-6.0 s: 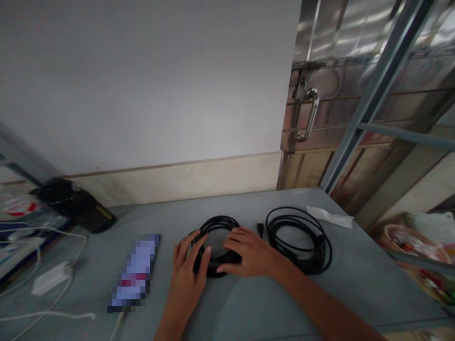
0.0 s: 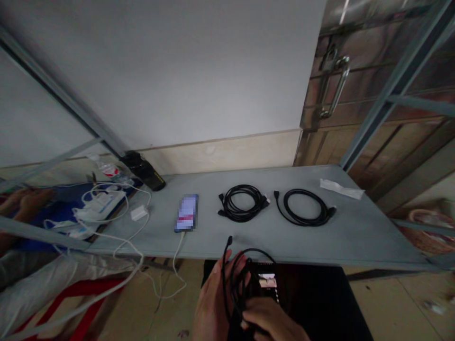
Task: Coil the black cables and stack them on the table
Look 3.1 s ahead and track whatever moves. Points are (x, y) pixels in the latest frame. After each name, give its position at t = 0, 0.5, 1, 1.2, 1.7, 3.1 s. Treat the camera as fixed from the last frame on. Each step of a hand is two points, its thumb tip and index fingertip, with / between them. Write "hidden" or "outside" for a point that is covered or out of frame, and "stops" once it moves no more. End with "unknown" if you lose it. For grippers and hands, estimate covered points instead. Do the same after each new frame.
thin black cable: (245, 279) (244, 286) (271, 282) (267, 239) (240, 196) (238, 196)
left hand: (218, 264)/(230, 253) (243, 300)/(235, 266) (266, 310)/(262, 260) (254, 249)/(249, 222) (229, 200)/(224, 191) (249, 215)/(248, 205)

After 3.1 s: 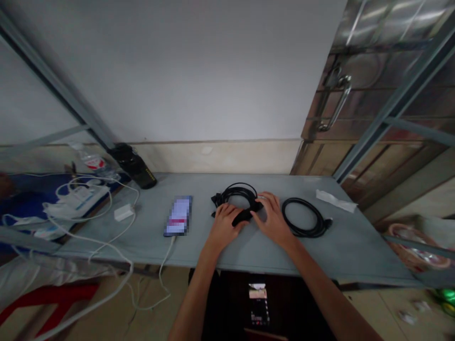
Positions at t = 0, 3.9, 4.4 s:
black cable: (304, 218) (258, 273) (235, 201)
left hand: (246, 222)/(246, 212) (235, 257)/(255, 257) (225, 201)/(223, 198)
right hand: (254, 212)/(255, 202) (251, 306)/(245, 297) (243, 213)/(241, 214)

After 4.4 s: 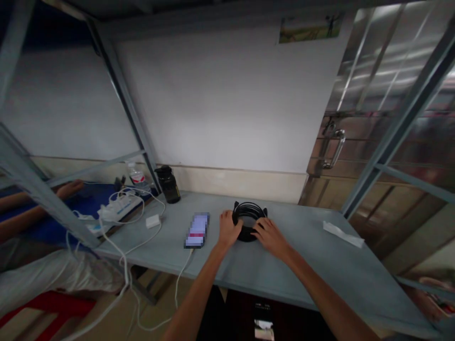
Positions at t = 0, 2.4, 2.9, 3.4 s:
right hand: (255, 233)/(253, 234) (287, 220)/(287, 224) (287, 220)/(286, 225) (237, 241)/(243, 225)

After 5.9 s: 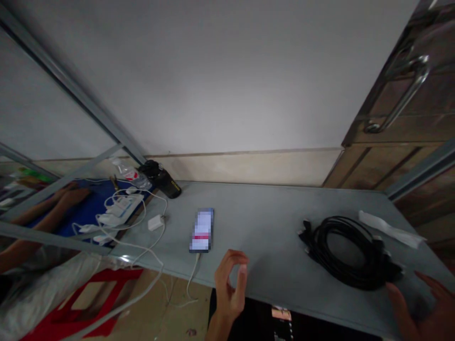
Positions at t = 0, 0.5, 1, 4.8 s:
black cable: (348, 252) (348, 252) (348, 252) (305, 287)

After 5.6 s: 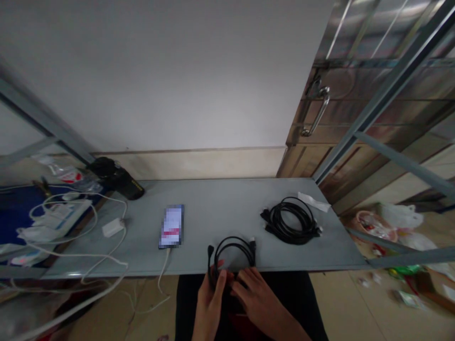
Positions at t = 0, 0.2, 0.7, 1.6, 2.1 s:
thin black cable: (292, 218) (292, 218) (292, 218) (292, 218) (299, 209)
black cable: (233, 260) (237, 259) (228, 224) stops
left hand: (224, 274)/(221, 264) (229, 269)/(227, 264) (222, 223)/(211, 218) (222, 229)/(218, 225) (219, 233)/(216, 228)
right hand: (236, 294)/(226, 284) (230, 300)/(227, 285) (251, 237)/(249, 231) (292, 237)/(290, 232) (299, 211)/(298, 217)

